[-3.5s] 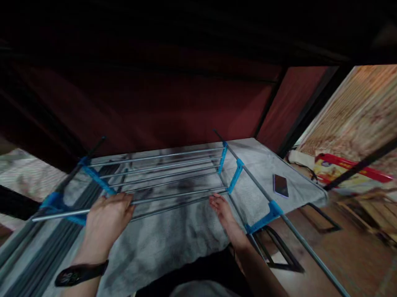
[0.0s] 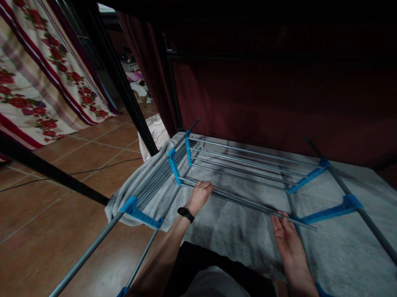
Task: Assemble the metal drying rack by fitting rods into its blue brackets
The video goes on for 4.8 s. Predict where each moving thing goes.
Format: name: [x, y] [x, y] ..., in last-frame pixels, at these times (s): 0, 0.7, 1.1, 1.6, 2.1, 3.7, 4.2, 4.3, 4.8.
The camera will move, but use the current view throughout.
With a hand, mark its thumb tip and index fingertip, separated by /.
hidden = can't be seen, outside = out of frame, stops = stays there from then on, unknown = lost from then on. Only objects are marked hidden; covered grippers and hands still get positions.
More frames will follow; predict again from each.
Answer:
silver metal rod: [230, 197] [232, 196] [234, 195] [236, 198] [239, 188] [229, 176] [233, 175] stops
metal drying rack with blue brackets: [236, 181] [236, 181] [236, 181] [236, 181] [236, 181] [236, 181] [236, 181] [236, 181] [238, 171]
left hand: [210, 190]/[213, 191] [224, 195]/[226, 190] [239, 200]/[244, 196] [235, 201]/[240, 198] [234, 190]/[240, 186] [316, 202]/[319, 202] [333, 209]/[331, 203] [333, 208]/[331, 203] [334, 201]/[329, 201]

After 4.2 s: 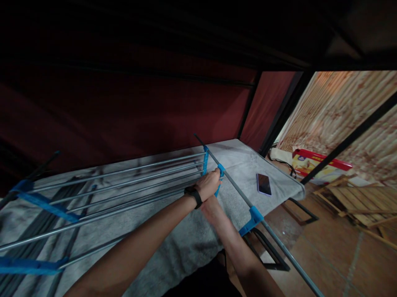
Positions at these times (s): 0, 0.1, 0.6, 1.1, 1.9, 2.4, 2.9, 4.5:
silver metal rod: [152, 198] [152, 197] [152, 197] [154, 196] [144, 202] [144, 197] stops
metal drying rack with blue brackets: [149, 195] [149, 195] [150, 194] [151, 193] [150, 205] [154, 202] [148, 204] [143, 201]
left hand: [220, 182]/[219, 178] [220, 181]/[219, 178] [219, 177]/[218, 177] [219, 177]/[217, 178] [99, 230]/[107, 224] outside outside outside
right hand: [201, 185]/[198, 188] [202, 189]/[201, 190] [218, 179]/[217, 171] [218, 180]/[216, 173] [216, 187]/[217, 183] unknown

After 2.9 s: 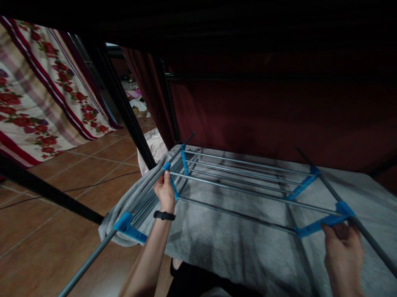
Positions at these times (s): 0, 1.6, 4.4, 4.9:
right hand: [323, 226]/[330, 221] [315, 214]/[329, 207] [263, 259]/[258, 245] [264, 257]/[259, 241]

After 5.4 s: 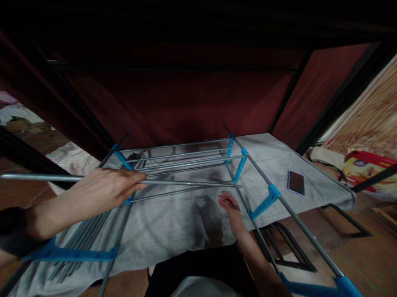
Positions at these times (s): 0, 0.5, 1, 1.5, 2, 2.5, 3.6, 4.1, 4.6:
silver metal rod: [155, 182] [183, 186] [190, 192] [182, 190] [182, 188] [183, 186] [184, 186] [183, 190] [184, 190]
left hand: [138, 175]/[135, 177] [167, 188]/[170, 190] [170, 196]/[173, 196] [160, 196]/[165, 196] [164, 194]/[165, 197] [165, 192]/[166, 195] [164, 192]/[171, 190] [166, 195]/[171, 194] [164, 196]/[170, 189]
right hand: [224, 201]/[223, 194] [236, 185]/[236, 185] [233, 186]/[235, 186] [223, 181]/[225, 181] [222, 177]/[224, 177] [222, 177]/[224, 177] unknown

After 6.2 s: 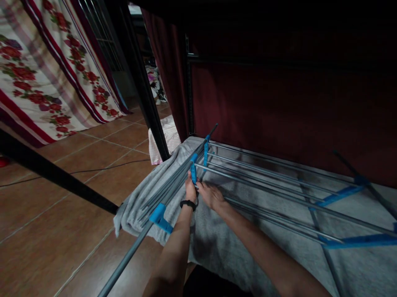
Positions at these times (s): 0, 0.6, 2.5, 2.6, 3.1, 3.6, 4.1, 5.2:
silver metal rod: [245, 205] [245, 204] [253, 202] [253, 202] [248, 199] [247, 199] [246, 200] [243, 199]
metal drying rack with blue brackets: [254, 191] [254, 190] [258, 191] [258, 191] [248, 186] stops
left hand: [189, 171]/[196, 180] [189, 170]/[196, 179] [191, 186]/[192, 185] [206, 200]/[206, 195] [239, 208]/[242, 204] [239, 206]/[241, 203] stops
right hand: [199, 190]/[196, 186] [196, 188]/[196, 185] [236, 215]/[230, 205] [268, 233]/[262, 223] [324, 248]/[325, 239] [320, 241]/[324, 241] stops

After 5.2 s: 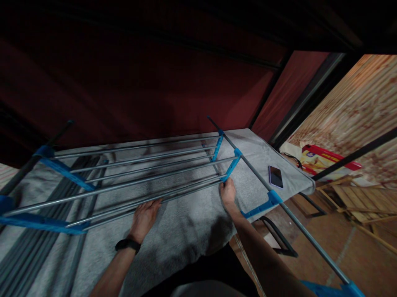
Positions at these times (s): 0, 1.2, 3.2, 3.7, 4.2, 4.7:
left hand: [158, 206]/[162, 200] [165, 183]/[170, 179] [171, 176]/[178, 171] [145, 203]/[150, 196] [142, 222]/[146, 208] [145, 211]/[149, 204]
right hand: [224, 185]/[224, 183] [220, 166]/[222, 167] unknown

